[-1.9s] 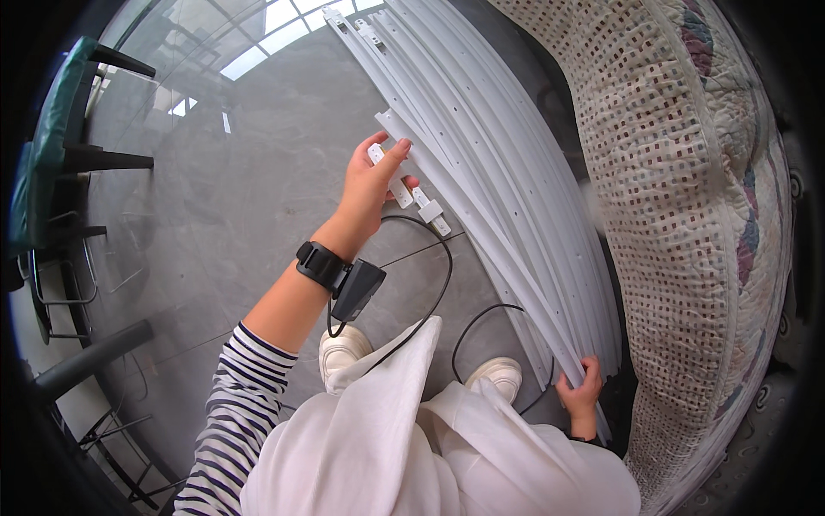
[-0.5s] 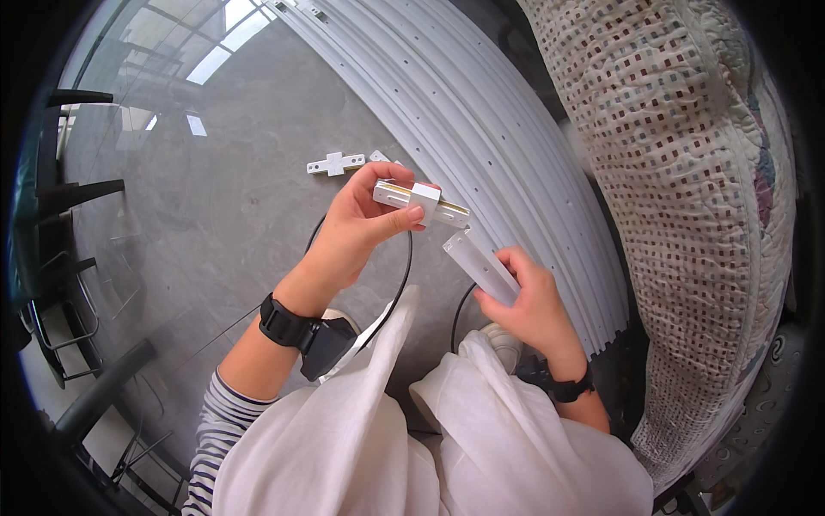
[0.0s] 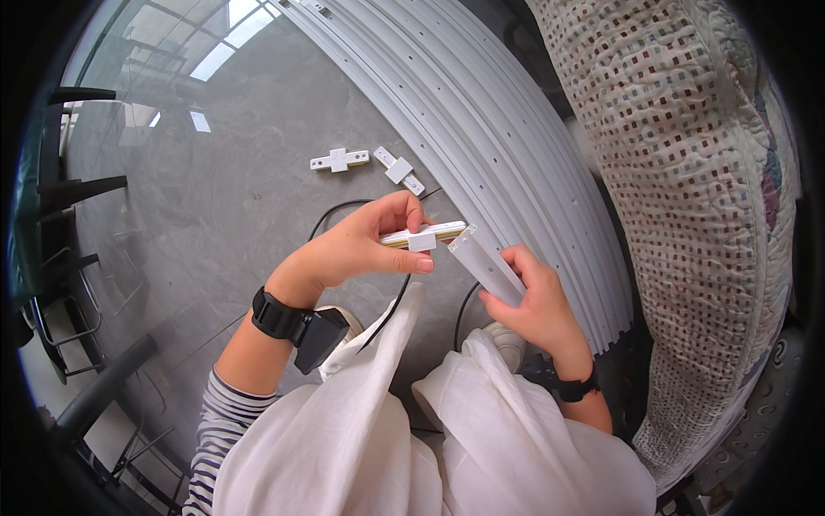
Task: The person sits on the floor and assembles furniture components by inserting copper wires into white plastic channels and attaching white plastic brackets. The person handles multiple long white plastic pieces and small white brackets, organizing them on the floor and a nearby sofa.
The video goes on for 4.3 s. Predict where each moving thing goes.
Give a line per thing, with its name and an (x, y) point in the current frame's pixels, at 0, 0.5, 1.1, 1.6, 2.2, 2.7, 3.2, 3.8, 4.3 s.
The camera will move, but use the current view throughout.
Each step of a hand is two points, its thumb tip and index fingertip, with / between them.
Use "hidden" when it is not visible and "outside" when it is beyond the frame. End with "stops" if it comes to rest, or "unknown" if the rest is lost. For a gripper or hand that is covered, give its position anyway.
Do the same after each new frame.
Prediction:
long white track rail: (495, 273) (500, 296) (494, 303) (480, 317) (467, 355) (468, 349) (478, 332) (443, 203) (447, 179)
white connector with copper strips: (423, 237) (419, 247) (414, 253) (415, 278) (413, 331) (431, 330) (439, 308) (283, 62) hidden
left hand: (424, 262)/(416, 232) (412, 279)/(441, 243) (408, 286)/(435, 248) (408, 309)/(431, 274) (405, 351)/(429, 316) (420, 352)/(444, 316) (424, 328)/(447, 294) (274, 75)/(297, 42) (340, 165)/(348, 128)
right hand: (485, 296)/(497, 265) (486, 320)/(500, 290) (479, 328)/(489, 295) (465, 340)/(481, 310) (455, 369)/(477, 347) (454, 360)/(477, 339) (460, 344)/(481, 318) (547, 341)/(561, 324) (524, 261)/(544, 239)

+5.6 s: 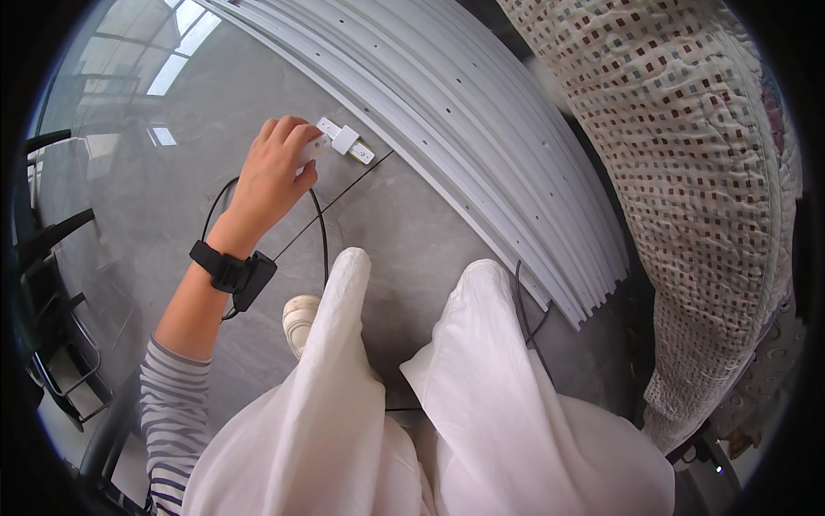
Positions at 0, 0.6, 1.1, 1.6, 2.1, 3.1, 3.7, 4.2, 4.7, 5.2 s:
long white track rail: hidden hidden hidden hidden (430, 142) (494, 258) (486, 281) (481, 285) (474, 298) (469, 307)
white connector with copper strips: (308, 150) (374, 168) (365, 170) (364, 163) (261, 117) (416, 232) (393, 238) (391, 245) (382, 258) (381, 276)
left hand: (305, 164)/(315, 136) (366, 187)/(389, 152) (367, 188)/(380, 152) (367, 181)/(377, 148) (273, 91)/(285, 84) (423, 261)/(442, 213) (386, 256)/(417, 226) (388, 268)/(411, 228) (380, 284)/(399, 243) (375, 301)/(394, 259)
right hand: (587, 464)/(586, 450) (593, 340)/(599, 320) (510, 150)/(521, 121) (505, 144)/(518, 138) (541, 283)/(553, 280) (476, 266)/(488, 232) (462, 291)/(481, 260) (458, 301)/(478, 268) (448, 312)/(465, 277) (444, 321)/(461, 289)

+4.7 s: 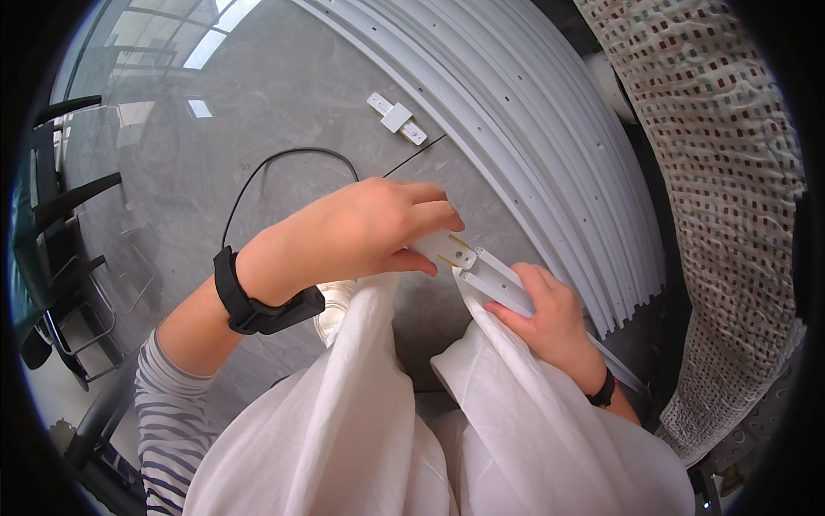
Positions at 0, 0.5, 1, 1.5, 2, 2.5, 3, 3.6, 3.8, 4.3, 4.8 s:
long white track rail: (516, 297) (509, 306) (499, 320) (498, 313) (497, 310) (515, 310) (517, 322) (519, 302) (529, 299) (533, 300) (525, 301)
white connector with copper strips: (434, 244) (430, 264) (429, 283) (442, 281) (451, 284) (459, 275) (468, 294) (465, 270) (420, 227) (455, 254) (453, 256)
left hand: (425, 272)/(450, 230) (417, 289)/(442, 247) (420, 309)/(442, 267) (431, 310)/(454, 266) (443, 309)/(469, 262) (434, 296)/(452, 254) (432, 311)/(453, 273) (443, 292)/(470, 247) (404, 254)/(428, 204) (440, 280)/(465, 231) (433, 282)/(461, 231)
right hand: (488, 308)/(510, 273) (482, 317)/(504, 285) (470, 326)/(497, 308) (470, 319)/(498, 301) (472, 318)/(500, 302) (491, 325)/(509, 287) (494, 336)/(509, 298) (493, 316)/(510, 276) (512, 316)/(529, 281) (514, 316)/(532, 280) (503, 318)/(520, 275)

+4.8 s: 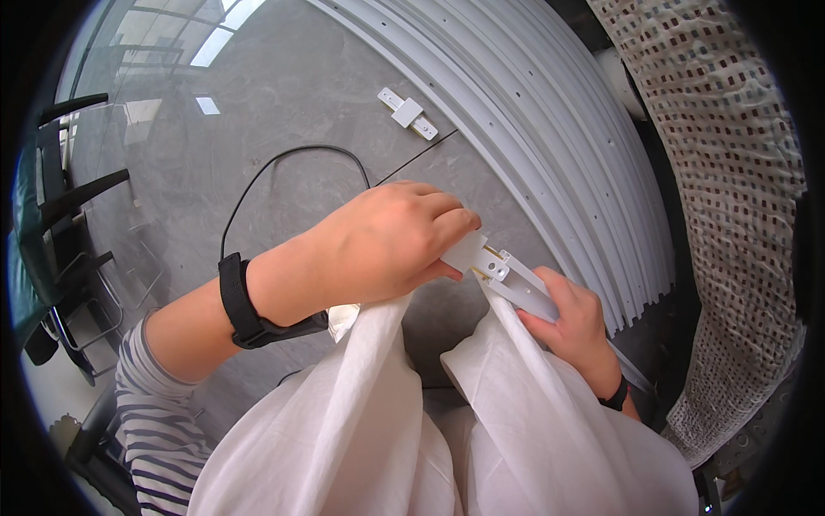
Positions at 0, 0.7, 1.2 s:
long white track rail: (536, 298) (530, 301) (520, 268)
white connector with copper strips: (465, 252) (467, 262) (465, 234)
left hand: (445, 277)/(474, 226) (443, 288)/(475, 238) (445, 258)/(472, 219)
right hand: (514, 315)/(532, 272) (505, 318)/(524, 277) (493, 285)/(516, 241)

